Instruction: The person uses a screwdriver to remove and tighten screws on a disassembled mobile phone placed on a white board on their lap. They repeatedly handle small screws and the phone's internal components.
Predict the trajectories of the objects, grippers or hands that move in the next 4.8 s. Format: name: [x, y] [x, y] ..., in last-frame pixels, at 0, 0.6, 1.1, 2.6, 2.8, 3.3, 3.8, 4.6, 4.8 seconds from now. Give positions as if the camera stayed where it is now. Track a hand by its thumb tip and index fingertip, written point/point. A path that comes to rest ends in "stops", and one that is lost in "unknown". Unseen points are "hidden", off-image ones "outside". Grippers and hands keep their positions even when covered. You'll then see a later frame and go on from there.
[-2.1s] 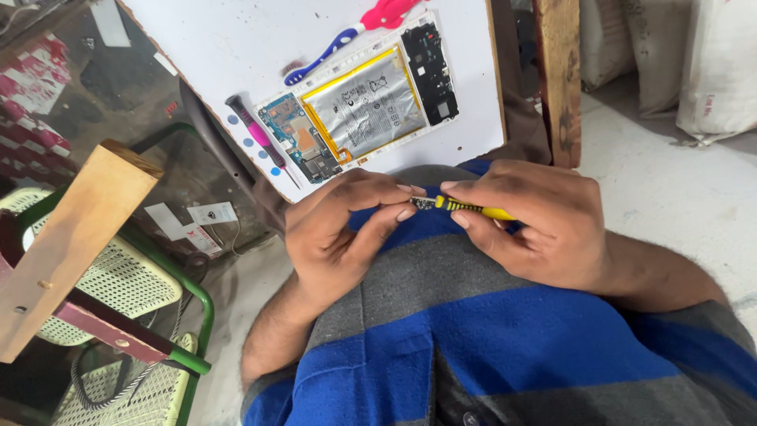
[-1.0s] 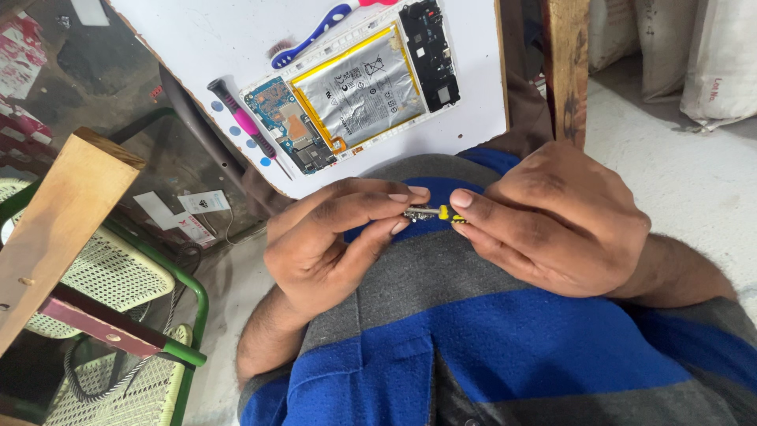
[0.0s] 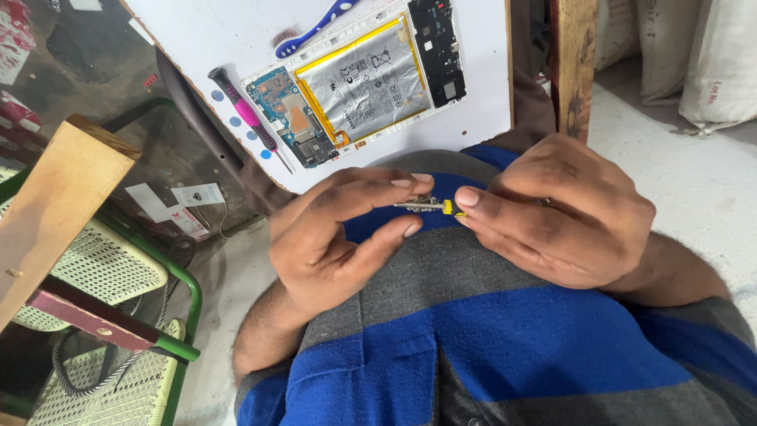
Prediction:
yellow and black screwdriver: [453, 209] [461, 215] [465, 217] [472, 223] [472, 225] [468, 225] stops
cluster of tiny screws: [421, 204] [420, 208] [423, 218] [435, 227] [436, 229] [435, 231] [433, 232] [432, 231] [426, 232]
left hand: [417, 221]/[401, 184] [419, 221]/[404, 192] [419, 225]/[405, 202] [431, 235]/[417, 209] [431, 236]/[419, 212] [432, 243]/[418, 217] [432, 238]/[416, 217] [429, 243]/[415, 221] [425, 253]/[403, 214]
right hand: [454, 223]/[463, 200] [454, 226]/[462, 215] [453, 236]/[454, 230] [466, 221]/[471, 242] [467, 214]/[475, 245] [462, 215]/[476, 240] [454, 225]/[470, 240] [453, 209]/[462, 239] [454, 210]/[463, 240]

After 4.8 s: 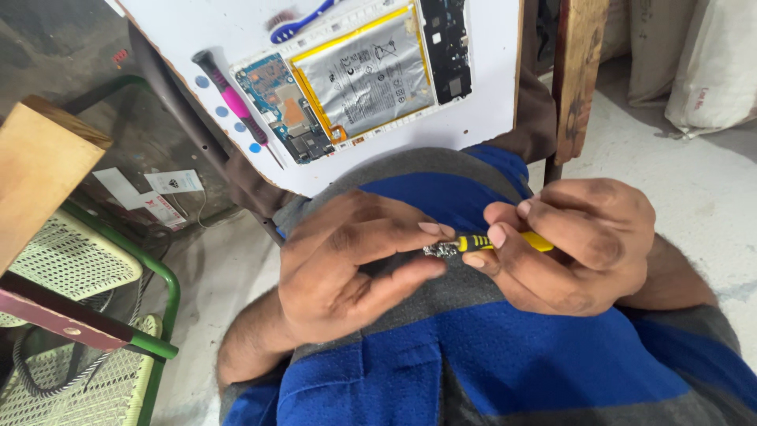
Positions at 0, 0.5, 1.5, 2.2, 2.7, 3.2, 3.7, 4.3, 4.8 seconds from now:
yellow and black screwdriver: [477, 241] [470, 248] [468, 246] [466, 251] [465, 254] [454, 263] [463, 241] hidden hidden
cluster of tiny screws: [442, 250] [433, 263] [437, 258] [439, 264] [441, 274] [435, 273] [445, 265] hidden hidden
left hand: [439, 270]/[420, 231] [424, 283]/[408, 246] [418, 269]/[412, 250] [418, 274]/[414, 256] [428, 292]/[415, 264] [433, 294]/[415, 265] [438, 277]/[425, 259] [431, 246]/[424, 218] [417, 233]/[414, 207]
right hand: [465, 221]/[474, 254] [470, 276]/[469, 264] [471, 265]/[479, 251] [477, 276]/[480, 254] [472, 267]/[473, 256] [470, 259]/[466, 243] [478, 255]/[476, 245] [440, 230]/[440, 219] [435, 223]/[435, 209]

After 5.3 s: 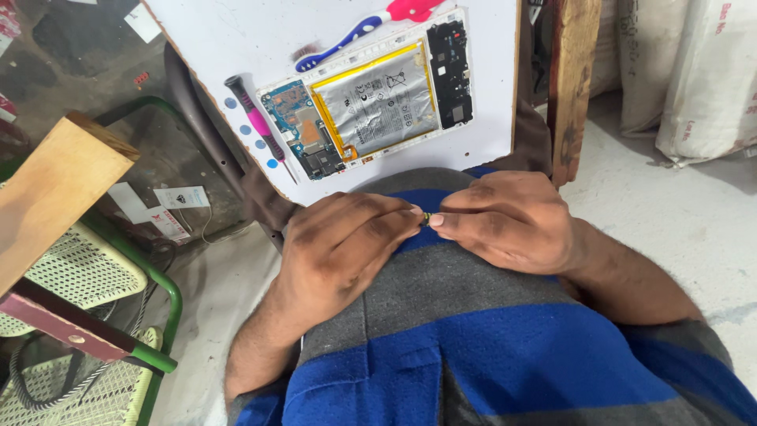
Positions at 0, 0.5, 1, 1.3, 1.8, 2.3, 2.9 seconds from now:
yellow and black screwdriver: [426, 219] [425, 223] [423, 221] [428, 214] [433, 219] [474, 218] outside
cluster of tiny screws: hidden hidden [400, 229] [396, 222] [408, 224] [442, 215] hidden
left hand: [413, 235]/[411, 215] [411, 245]/[409, 222] [405, 251]/[398, 216] [391, 238]/[383, 209] [387, 237]/[389, 226] [402, 258]/[391, 207] [256, 237]/[224, 228]
right hand: [436, 233]/[437, 218] [436, 235]/[433, 221] [437, 233]/[436, 221] [442, 227]/[443, 214] [446, 230]/[448, 220] [483, 227]/[481, 213] outside

